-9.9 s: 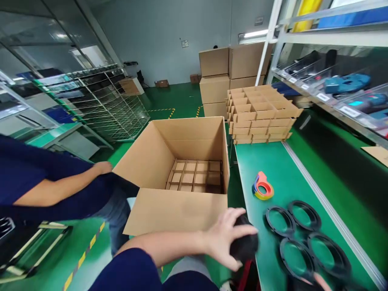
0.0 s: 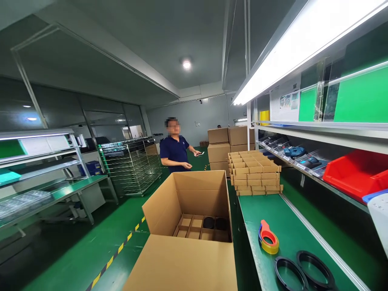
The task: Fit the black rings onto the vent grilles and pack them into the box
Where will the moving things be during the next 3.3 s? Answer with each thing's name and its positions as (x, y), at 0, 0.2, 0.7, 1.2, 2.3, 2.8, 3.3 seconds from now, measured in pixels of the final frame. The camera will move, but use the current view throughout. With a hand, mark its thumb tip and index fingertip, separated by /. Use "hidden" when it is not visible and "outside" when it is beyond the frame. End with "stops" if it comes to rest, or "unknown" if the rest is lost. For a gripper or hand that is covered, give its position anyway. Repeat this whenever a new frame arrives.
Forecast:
round black vent grille with ring: hidden hidden hidden outside outside (195, 217) (187, 213)
round black vent grille with ring: hidden hidden hidden hidden hidden (237, 274) (198, 215)

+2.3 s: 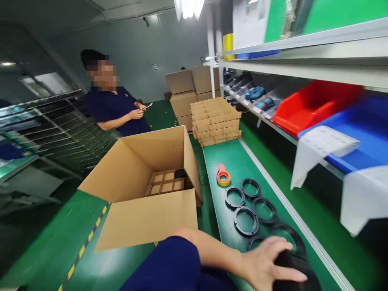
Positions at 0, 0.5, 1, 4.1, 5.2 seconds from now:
round black vent grille with ring: (295, 273) (152, 181) (152, 175) hidden hidden
round black vent grille with ring: hidden (188, 219) (164, 174) hidden hidden
left hand: outside/(302, 276) (158, 185)/(145, 176) (157, 179)/(152, 171) unknown
right hand: (256, 259)/(259, 246) (189, 233)/(191, 205) (163, 181)/(168, 170) unknown

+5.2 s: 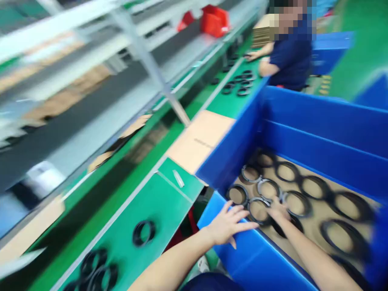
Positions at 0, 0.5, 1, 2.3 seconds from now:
left hand: (241, 247)/(258, 226) (179, 253)/(180, 236) outside (157, 255)/(164, 240)

